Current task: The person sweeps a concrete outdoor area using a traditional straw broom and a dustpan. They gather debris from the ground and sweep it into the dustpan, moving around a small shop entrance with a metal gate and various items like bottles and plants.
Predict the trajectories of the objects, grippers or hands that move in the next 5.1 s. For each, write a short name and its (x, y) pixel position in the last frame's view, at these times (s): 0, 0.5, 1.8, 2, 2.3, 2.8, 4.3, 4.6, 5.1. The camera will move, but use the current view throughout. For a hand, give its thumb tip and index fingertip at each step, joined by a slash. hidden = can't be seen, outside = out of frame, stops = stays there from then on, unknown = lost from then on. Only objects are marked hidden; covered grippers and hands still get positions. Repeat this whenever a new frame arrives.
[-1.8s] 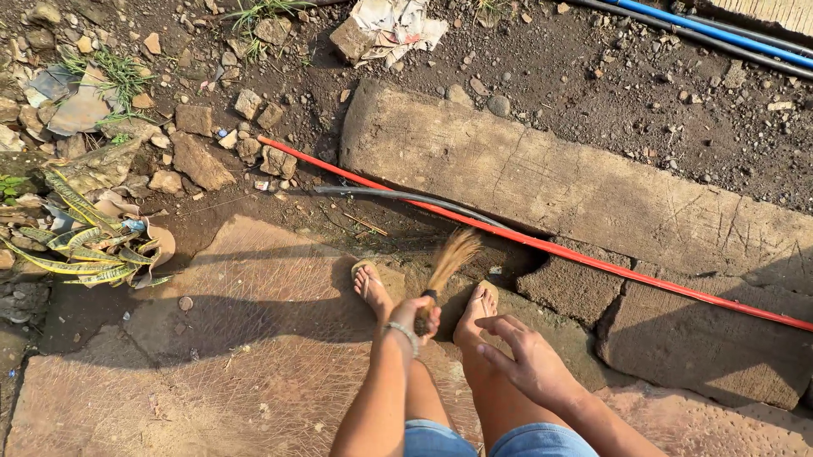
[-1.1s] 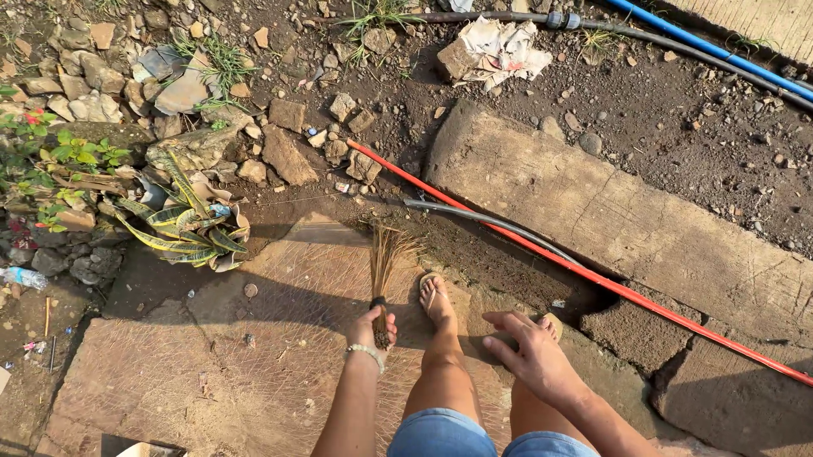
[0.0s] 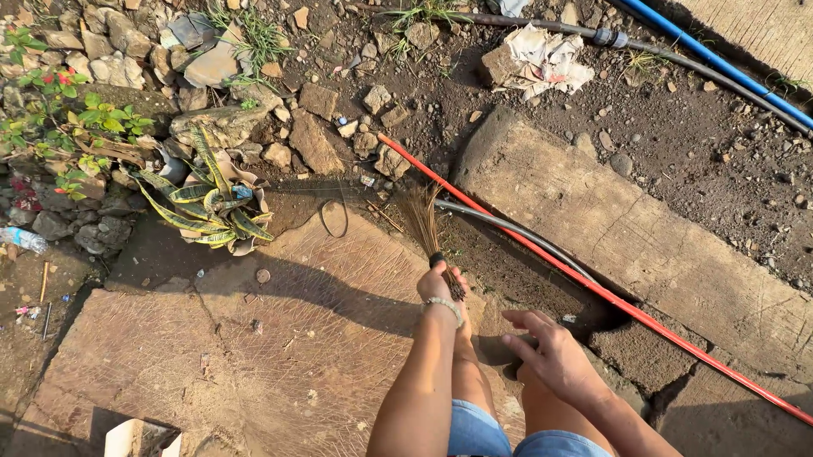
straw broom: (431, 241) (447, 264) (410, 255) (407, 252) (378, 252) (379, 225) (262, 273) (288, 295) (357, 293)
left hand: (439, 265)/(447, 271) (452, 287)/(460, 288) (408, 273)/(419, 275) (419, 269)/(430, 274) (384, 258)/(394, 255) (393, 235)/(404, 233) (274, 298)/(288, 292) (293, 325)/(303, 320) (349, 331)/(360, 322)
right hand: (503, 341)/(502, 316) (464, 338)/(465, 294) (457, 300)/(461, 287) (464, 299)/(460, 286) (487, 306)/(476, 291) (457, 276)/(448, 260) (323, 269)/(334, 260) (326, 281)/(337, 271) (354, 297)/(363, 287)

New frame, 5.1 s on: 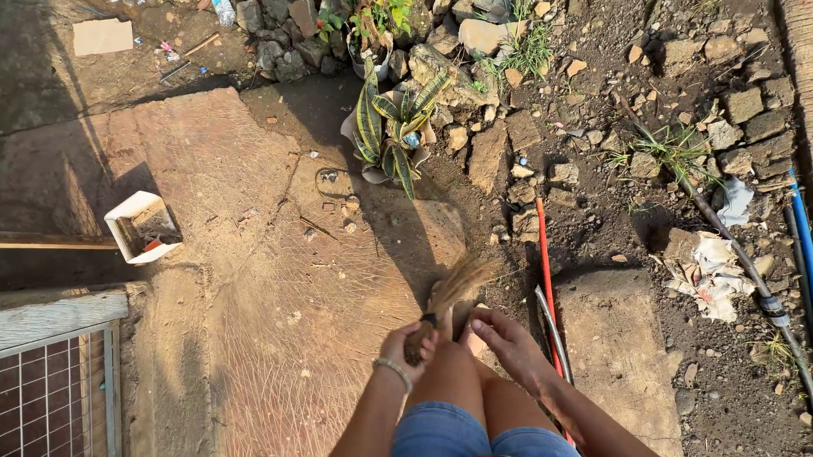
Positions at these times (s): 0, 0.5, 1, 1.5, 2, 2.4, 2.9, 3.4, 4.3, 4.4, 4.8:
straw broom: (443, 300) (432, 291) (440, 276) (354, 248) (275, 209) (392, 331) (344, 171) (489, 274) (350, 158) (340, 171) (455, 295)
left hand: (413, 320)/(424, 320) (411, 316)/(418, 318) (408, 301)/(418, 302) (347, 280)/(355, 278) (285, 247)/(283, 241) (420, 344)/(425, 347) (409, 162)/(408, 171) (479, 235)/(484, 236) (414, 177)/(404, 191) (437, 192)/(419, 207) (465, 258)/(468, 262)
right hand: (476, 321)/(472, 312) (451, 326)/(450, 311) (369, 291)/(374, 265) (328, 242)/(339, 229) (299, 216)/(310, 202) (302, 186)/(298, 182) (322, 169)/(316, 171) (354, 199)/(346, 201) (370, 231)/(358, 234) (364, 232)/(353, 234) (352, 214)/(345, 218)

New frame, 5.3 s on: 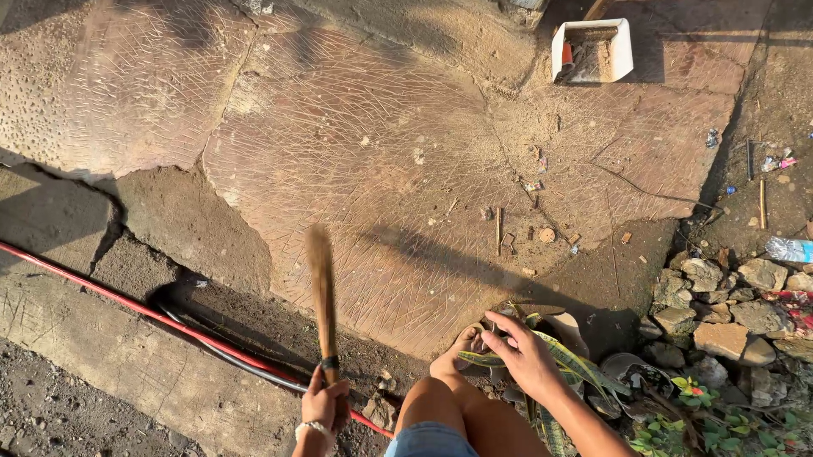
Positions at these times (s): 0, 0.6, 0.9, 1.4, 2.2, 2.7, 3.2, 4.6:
straw broom: (327, 330) (395, 313) (292, 305) (329, 257) (259, 238) (415, 226) (385, 212) (266, 131)
left hand: (349, 382)/(333, 362) (377, 376)/(368, 344) (327, 330)/(321, 325) (307, 320)/(306, 295) (256, 291)/(252, 273) (376, 272)/(382, 260) (389, 241)/(389, 246) (290, 156)/(287, 161)
right hand: (485, 336)/(487, 314) (466, 329)/(468, 308) (453, 331)/(455, 311) (414, 289)/(421, 271) (368, 256)/(380, 238) (374, 235)/(385, 221) (437, 203)/(444, 192) (398, 135)/(408, 126)

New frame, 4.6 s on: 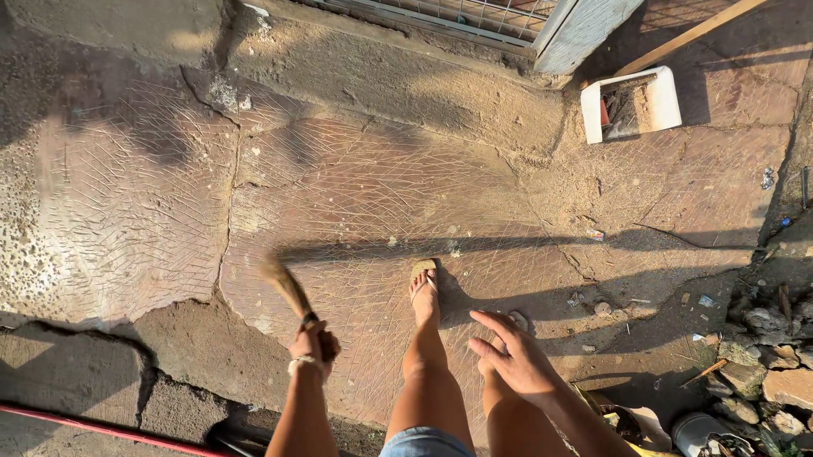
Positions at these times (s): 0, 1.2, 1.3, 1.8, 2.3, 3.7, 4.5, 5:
straw broom: (299, 301) (386, 241) (299, 218) (460, 219) (330, 160) (531, 228) (680, 257) (476, 263)
left hand: (333, 326)/(329, 326) (356, 302)/(356, 278) (310, 271)/(305, 258) (423, 276)/(419, 252) (339, 196)/(333, 197) (519, 282)/(501, 262) (642, 300)/(632, 292) (499, 306)/(486, 308)
right hand: (474, 345)/(475, 314) (450, 294)/(451, 272) (458, 292)/(459, 268) (536, 281)/(534, 260) (527, 251)/(526, 227) (567, 267)/(572, 244) (692, 268)/(714, 252) (649, 255)/(660, 233)

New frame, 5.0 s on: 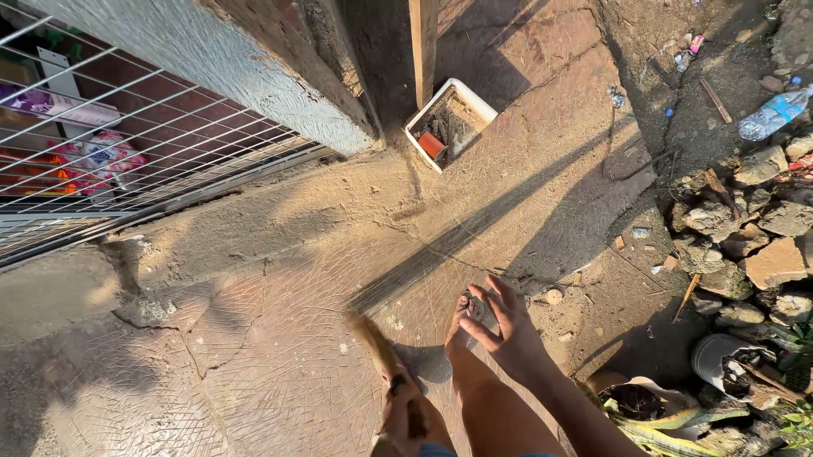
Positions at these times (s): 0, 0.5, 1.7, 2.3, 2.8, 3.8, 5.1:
straw broom: (385, 358) (439, 320) (576, 206) (450, 275) (444, 326) (495, 372) (588, 429)
left hand: (422, 388)/(416, 392) (414, 400)/(411, 370) (539, 277)/(540, 274) (435, 281)/(429, 281) (430, 308)/(424, 316) (451, 399)/(448, 393) (553, 422)/(540, 414)
right hand: (461, 323)/(472, 284) (464, 315)/(475, 277) (547, 275)/(543, 257) (418, 322)/(420, 317) (415, 326)/(432, 322) (479, 429)/(484, 408) outside/(566, 441)

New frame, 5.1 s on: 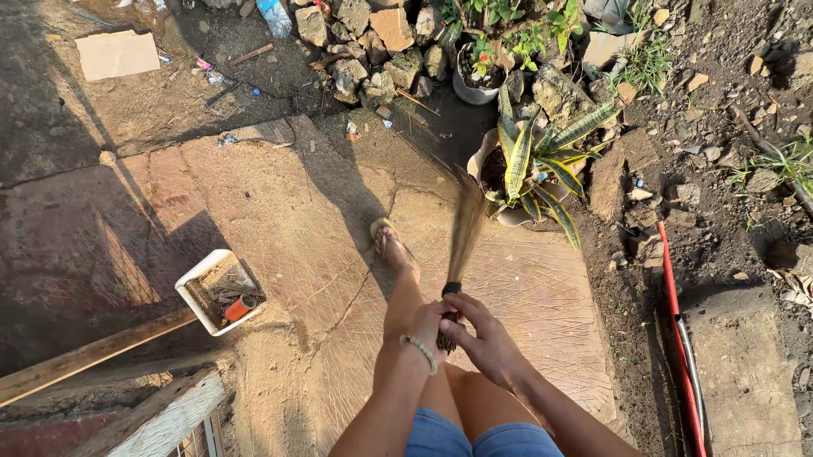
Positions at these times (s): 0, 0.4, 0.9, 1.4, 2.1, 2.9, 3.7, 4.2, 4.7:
straw broom: (459, 258) (361, 196) (368, 161) (360, 147) (376, 124) (387, 128) (403, 161) (333, 150) (336, 288)
left hand: (441, 294)/(440, 299) (383, 226)/(383, 230) (392, 193)/(395, 195) (392, 170)/(396, 174) (399, 153)/(404, 157) (399, 154)/(403, 158) (389, 186)/(395, 190) (338, 170)/(347, 173) (376, 293)/(375, 305)
right hand: (443, 322)/(447, 296) (433, 250)/(438, 230) (443, 150)/(450, 140) (433, 133)/(436, 126) (442, 96)/(443, 97) (452, 88)/(450, 91) (417, 103)/(415, 103) (387, 118)/(389, 117) (301, 133)/(307, 133)

